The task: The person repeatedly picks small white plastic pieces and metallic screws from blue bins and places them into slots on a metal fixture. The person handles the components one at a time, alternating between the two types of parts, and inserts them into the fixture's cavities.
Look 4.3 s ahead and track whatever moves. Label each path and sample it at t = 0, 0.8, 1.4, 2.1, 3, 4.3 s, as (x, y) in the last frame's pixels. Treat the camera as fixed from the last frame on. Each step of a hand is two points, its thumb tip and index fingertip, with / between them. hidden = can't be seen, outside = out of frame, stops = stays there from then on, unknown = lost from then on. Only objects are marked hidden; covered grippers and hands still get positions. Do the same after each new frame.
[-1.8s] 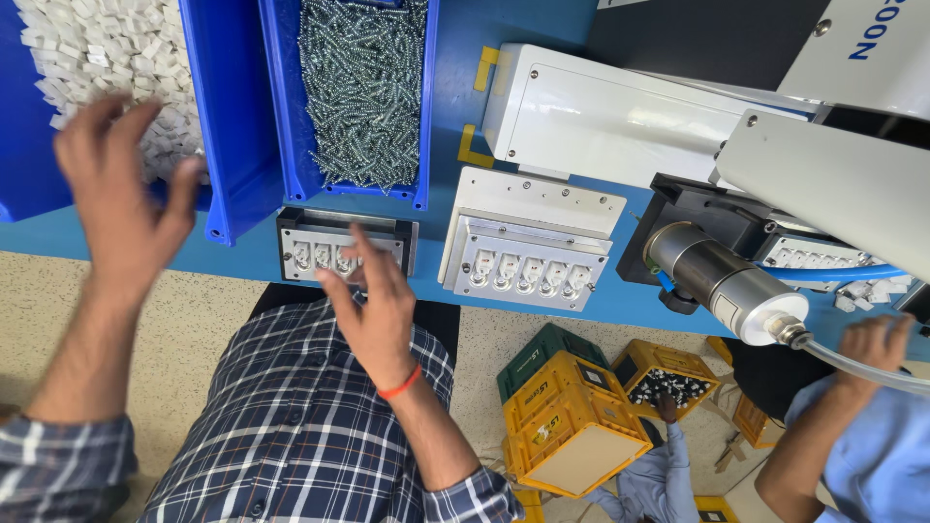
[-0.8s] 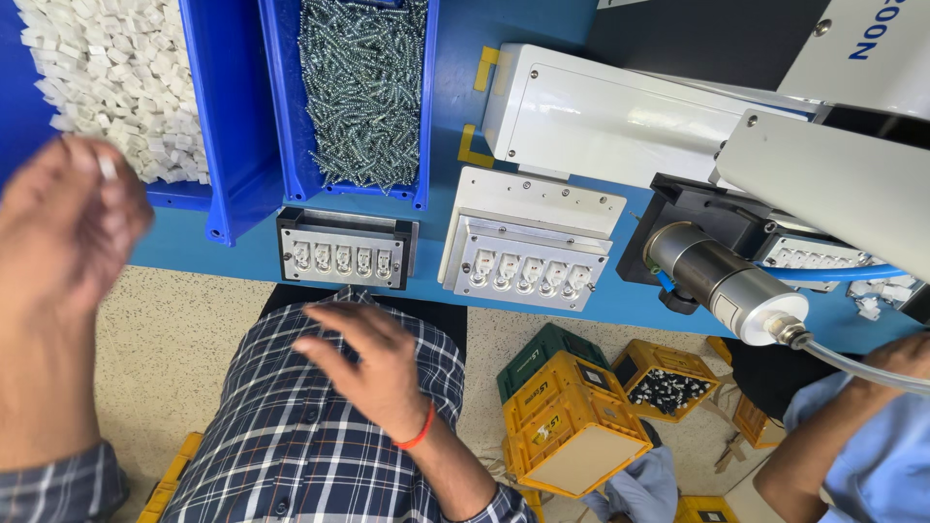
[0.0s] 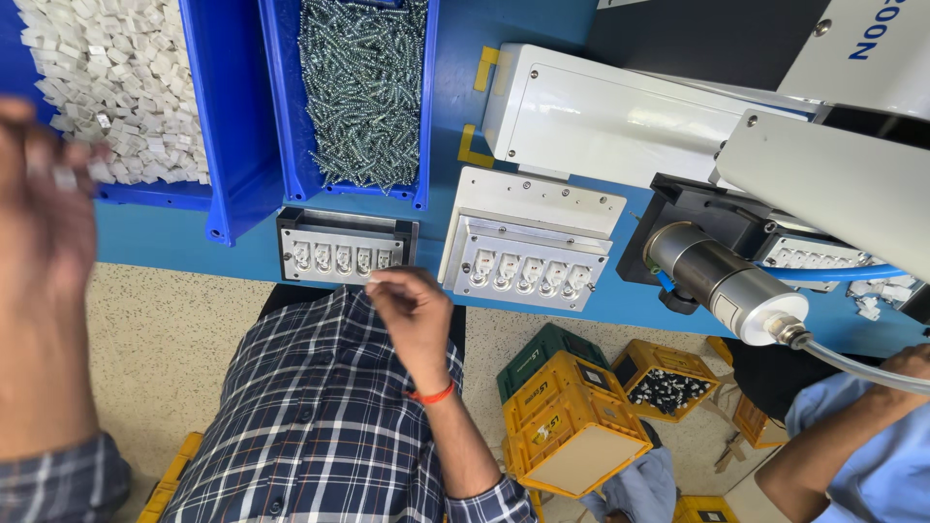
handful of white plastic pieces: (70, 174) (222, 303) (306, 309) (276, 302) (292, 304) (266, 299)
small white plastic piece: (373, 279) (383, 261) hidden hidden hidden hidden
left hand: (4, 141)/(38, 155) (217, 292)/(233, 290) (295, 306)/(315, 291) (274, 288)/(302, 273) (284, 303)/(304, 298) (258, 288)/(279, 289)
right hand: (372, 288)/(374, 275) (383, 265)/(385, 257) (306, 329)/(319, 298) (361, 265)/(362, 255) (293, 323)/(296, 290) (340, 256)/(335, 255)

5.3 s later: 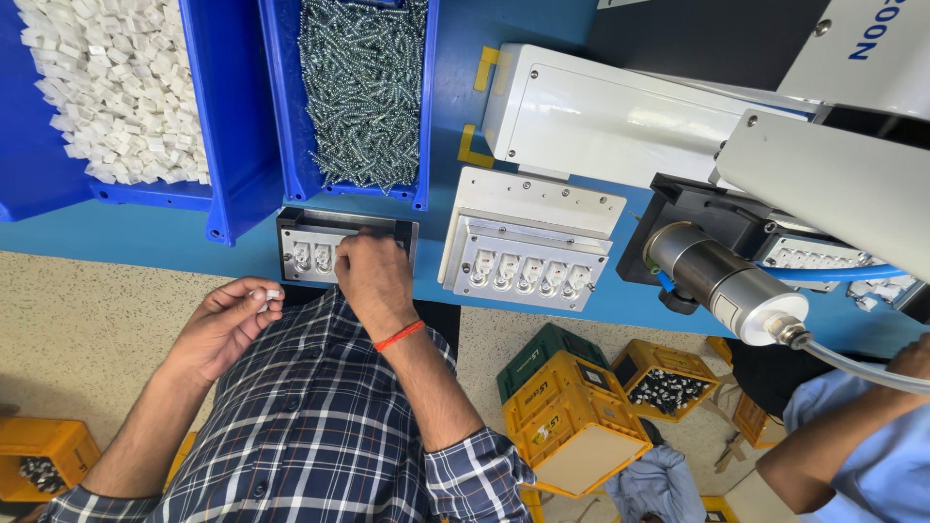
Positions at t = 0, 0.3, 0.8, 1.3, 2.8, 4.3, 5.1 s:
handful of white plastic pieces: (267, 296) (267, 293) (276, 289) (271, 278) (188, 258) hidden hidden
left hand: (260, 293)/(275, 288) (258, 291)/(273, 286) (268, 289)/(282, 284) (272, 278)/(285, 270) (183, 246)/(185, 251) (279, 279)/(266, 249) (238, 275)/(256, 269)
right hand: (342, 258)/(341, 259) (342, 260)/(341, 260) (348, 257)/(338, 253) (329, 268)/(319, 255) (300, 275)/(294, 267) (319, 282)/(325, 258) (397, 274)/(386, 256)

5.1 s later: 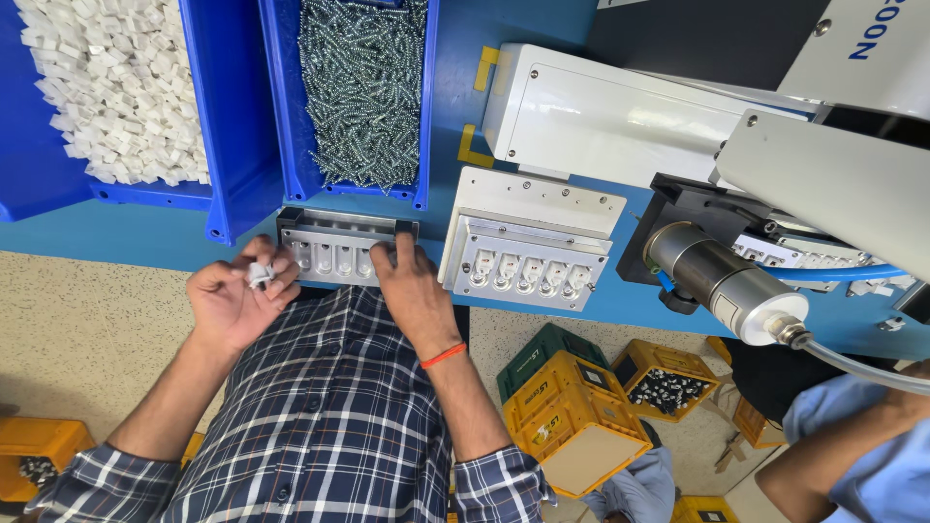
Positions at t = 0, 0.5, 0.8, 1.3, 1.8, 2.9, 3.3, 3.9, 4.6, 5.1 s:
metal five-slot fixture plate: (341, 259) (341, 259) (341, 259) (346, 257) (590, 311) (650, 331) (517, 272) (521, 267) (539, 268) (539, 268)
metal five-slot fixture plate: (530, 272) (530, 272) (530, 272) (530, 272) (530, 272) (435, 329) (328, 293) (352, 261) (348, 252) (348, 252)
left hand: (239, 272)/(257, 267) (177, 247)/(214, 234) (125, 274)/(127, 259) (225, 253)/(203, 234) (461, 342)/(459, 321) (392, 326)/(408, 293) (330, 324)/(322, 263) (347, 291)/(348, 231) (384, 297)/(377, 268) (386, 164)/(371, 124)
right hand: (398, 272)/(387, 255) (433, 287)/(431, 282) (900, 314)/(902, 320) (389, 253)/(387, 227) (588, 330)/(605, 304) (630, 346)/(672, 302) (510, 305)/(516, 231) (498, 318)/(517, 226) (758, 198)/(773, 182) (713, 255)/(753, 233)

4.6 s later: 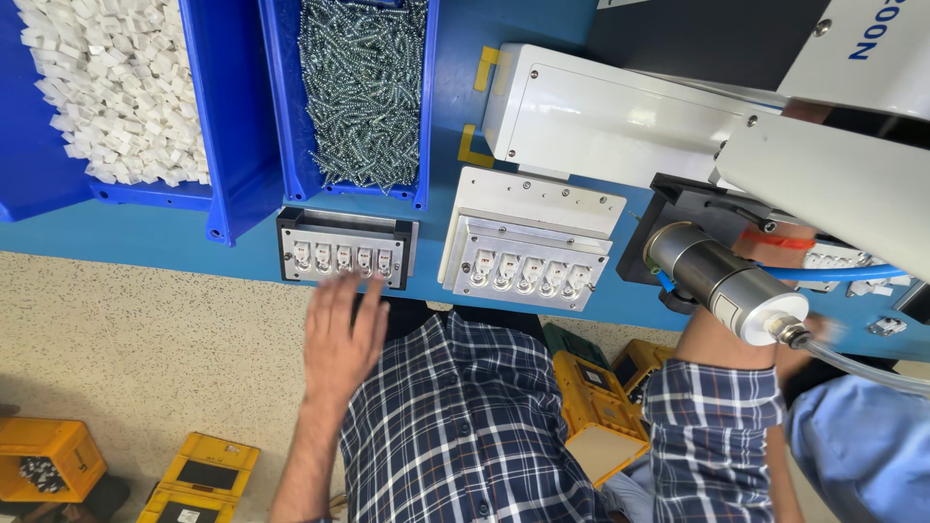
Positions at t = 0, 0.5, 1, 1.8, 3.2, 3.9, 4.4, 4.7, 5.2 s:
handful of metal screws: hidden hidden (349, 157) (286, 326) (276, 309) (305, 310) (309, 317) (311, 323) (270, 281)
left hand: (381, 300)/(374, 272) (383, 169)/(368, 129) (350, 159)/(359, 142) (283, 350)/(295, 317) (276, 317)/(284, 299) (300, 318)/(305, 300) (308, 319)/(312, 308) (311, 325)/(309, 318) (267, 286)/(271, 273)
right hand: (752, 200)/(766, 185) (707, 257)/(746, 236) (516, 359)/(521, 346) (299, 353)/(294, 325) (347, 303)/(345, 285) (320, 329)/(325, 318) (336, 308)/(333, 312) (334, 310)/(331, 324) (358, 284)/(367, 277)

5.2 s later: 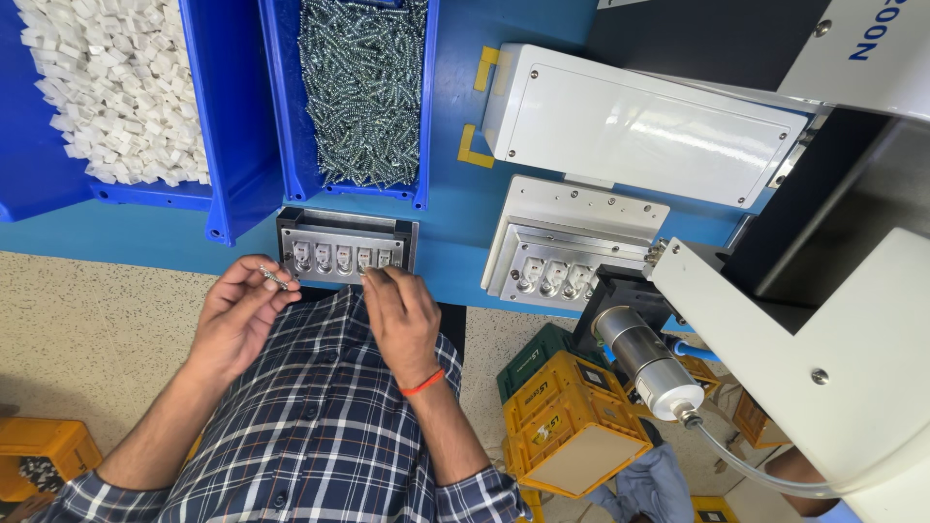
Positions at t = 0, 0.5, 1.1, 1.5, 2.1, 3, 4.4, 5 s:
handful of metal screws: (273, 279) (266, 292) (294, 302) (282, 288) (292, 298) (270, 313) (270, 285) hidden
left hand: (270, 284)/(274, 271) (264, 299)/(272, 290) (294, 317)/(301, 307) (282, 297)/(296, 285) (290, 306)/(301, 292) (260, 309)/(278, 301) (260, 282)/(276, 299) (242, 275)/(260, 268)
right hand: (361, 282)/(370, 275) (367, 276)/(367, 264) (311, 330)/(299, 317) (345, 287)/(345, 276) (305, 306)/(301, 289) (287, 312)/(286, 302) (317, 278)/(314, 259) (297, 281)/(298, 274)

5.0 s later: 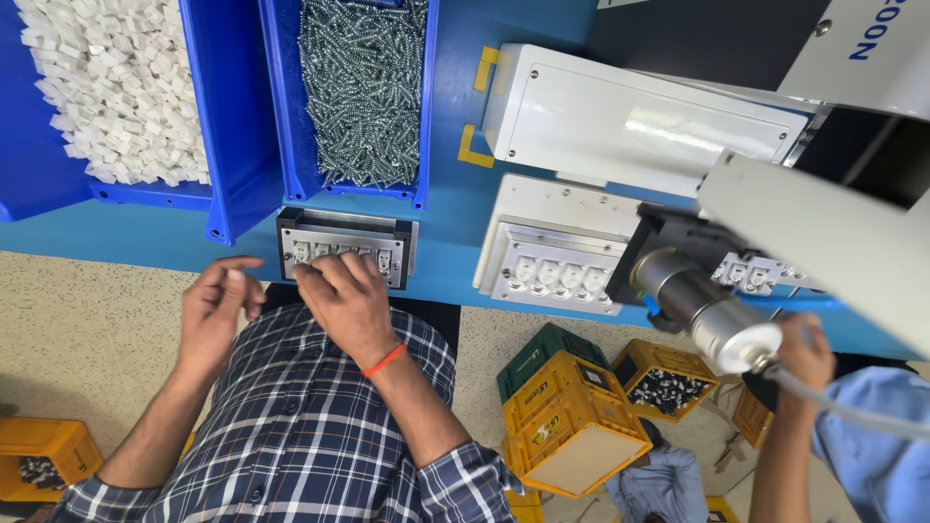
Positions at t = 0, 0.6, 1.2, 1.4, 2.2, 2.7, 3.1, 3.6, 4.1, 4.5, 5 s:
handful of white plastic pieces: hidden hidden hidden (179, 118) (120, 140) (186, 322) (168, 278) (277, 305) (271, 307) (284, 304) (295, 298)
small white plastic piece: hidden hidden hidden hidden hidden (203, 313) (369, 296) (394, 276) (379, 264) stops
left hand: (243, 276)/(261, 269) (198, 269)/(216, 269) (192, 212)/(187, 198) (228, 156)/(201, 118) (99, 124)/(105, 131) (149, 303)/(182, 318) (146, 260)/(174, 275) (272, 301)/(287, 290) (273, 304)/(289, 300) (284, 306)/(295, 297) (309, 307)/(314, 292)
right hand: (297, 282)/(298, 275) (299, 275)/(299, 270) (304, 271)/(303, 264) (302, 279)/(295, 263) (312, 332)/(322, 312) (191, 333)/(211, 307) (364, 305)/(366, 288) (395, 284)/(395, 269) (381, 270)/(383, 260) (380, 264)/(382, 257) (374, 275)/(378, 260)

